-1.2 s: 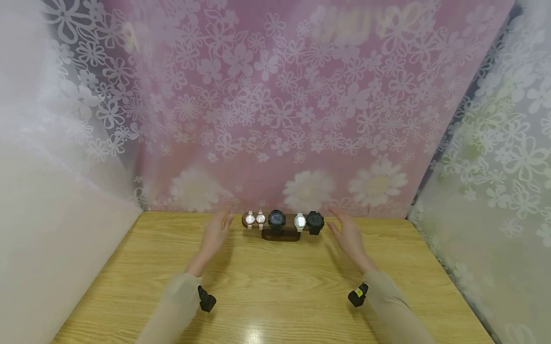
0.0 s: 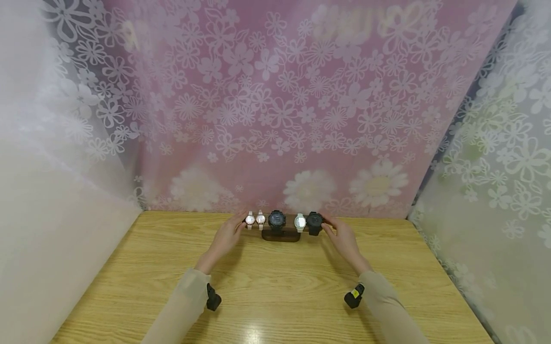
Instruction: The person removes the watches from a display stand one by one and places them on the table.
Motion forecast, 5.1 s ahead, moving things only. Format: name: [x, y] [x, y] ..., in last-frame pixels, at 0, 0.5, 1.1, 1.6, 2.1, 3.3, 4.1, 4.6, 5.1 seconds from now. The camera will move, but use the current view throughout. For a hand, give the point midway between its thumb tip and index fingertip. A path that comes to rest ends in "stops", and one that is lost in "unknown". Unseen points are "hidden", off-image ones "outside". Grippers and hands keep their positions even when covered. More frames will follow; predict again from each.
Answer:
wooden watch display stand: [283, 226] [283, 229] [283, 234] [283, 235] [282, 235] [282, 240] stops
black sports watch: [314, 223] [315, 224] [315, 230] [315, 230] [314, 230] [316, 235] stops
pale green digital watch: [300, 222] [299, 224] [299, 231] [300, 231] [300, 231] [300, 236] stops
small white and rose-gold watch: [250, 220] [249, 222] [247, 229] [248, 229] [247, 229] [246, 235] stops
small white and rose-gold watch: [260, 219] [259, 222] [258, 228] [258, 228] [259, 228] [257, 234] stops
right hand: [326, 219] [327, 222] [327, 228] [327, 229] [328, 228] [329, 233] [328, 235] [319, 232] [318, 235]

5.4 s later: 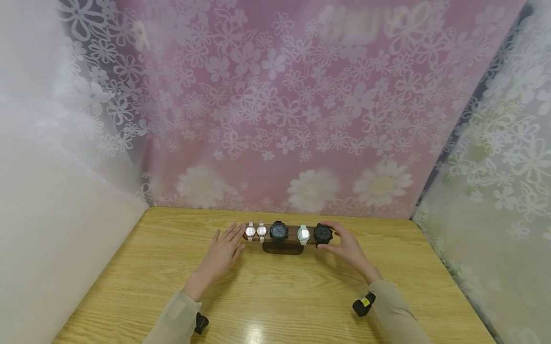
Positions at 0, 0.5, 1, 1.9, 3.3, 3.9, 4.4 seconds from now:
black sports watch: [323, 233] [339, 237] [341, 240] [331, 258] [315, 282] stops
right hand: [325, 234] [340, 237] [342, 239] [332, 259] [313, 281] [312, 283] [316, 262]

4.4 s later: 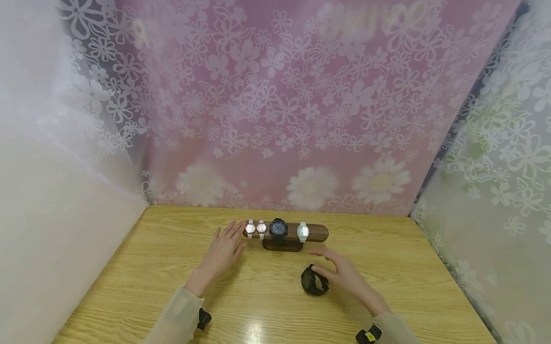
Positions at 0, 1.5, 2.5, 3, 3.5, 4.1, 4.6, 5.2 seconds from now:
pale green digital watch: [303, 231] [303, 231] [303, 231] [307, 232] [315, 232] [322, 231] [334, 236] [341, 242]
right hand: [316, 258] [306, 229] [304, 231] [306, 231] [315, 231] [323, 230] [333, 235] [339, 241]

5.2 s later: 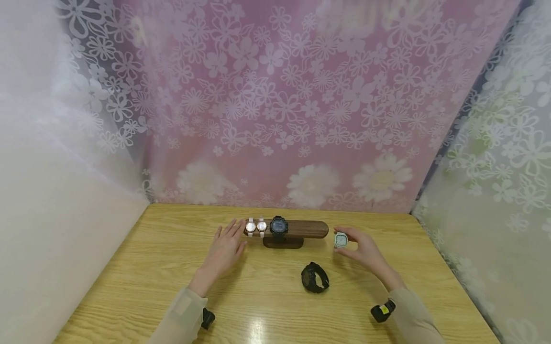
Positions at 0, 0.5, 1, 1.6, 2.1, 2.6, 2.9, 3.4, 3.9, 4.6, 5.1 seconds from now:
pale green digital watch: [341, 240] [344, 248] [347, 260] [347, 274] stops
right hand: [340, 239] [345, 249] [349, 261] [347, 274] [347, 276] [345, 269] [343, 263] [339, 246] [330, 231] [317, 232] [314, 232]

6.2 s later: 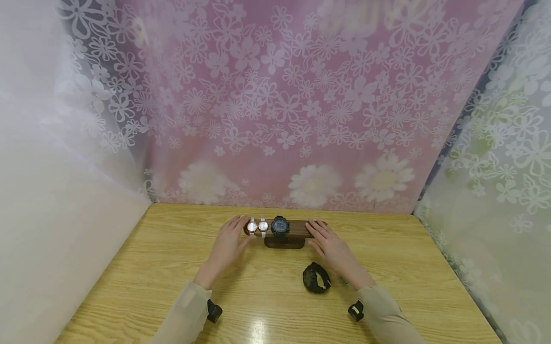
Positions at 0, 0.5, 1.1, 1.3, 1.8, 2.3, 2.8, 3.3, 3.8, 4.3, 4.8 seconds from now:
small white and rose-gold watch: [251, 226] [252, 226] [248, 226] [246, 225] [238, 225] [236, 228] [241, 244] [253, 264] [267, 273] [270, 277] [270, 278]
left hand: [259, 226] [263, 225] [260, 225] [257, 224] [250, 224] [248, 228] [252, 243] [263, 264] [276, 272] [279, 276] [279, 276]

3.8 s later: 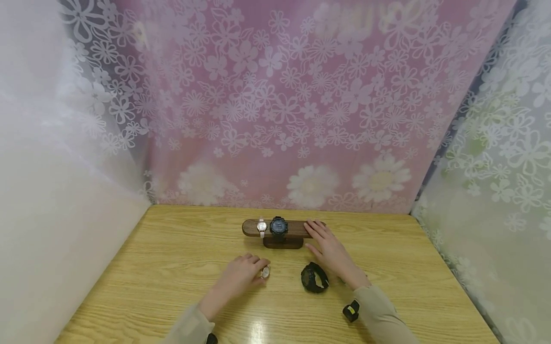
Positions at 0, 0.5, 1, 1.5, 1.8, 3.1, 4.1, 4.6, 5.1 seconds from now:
small white and rose-gold watch: [262, 226] [262, 226] [262, 226] [262, 226] [262, 226] [262, 227] [254, 226] [247, 226] [240, 226]
left hand: [274, 272] [277, 276] [277, 276] [276, 254] [270, 239] [272, 227] [265, 227] [258, 227] [251, 228]

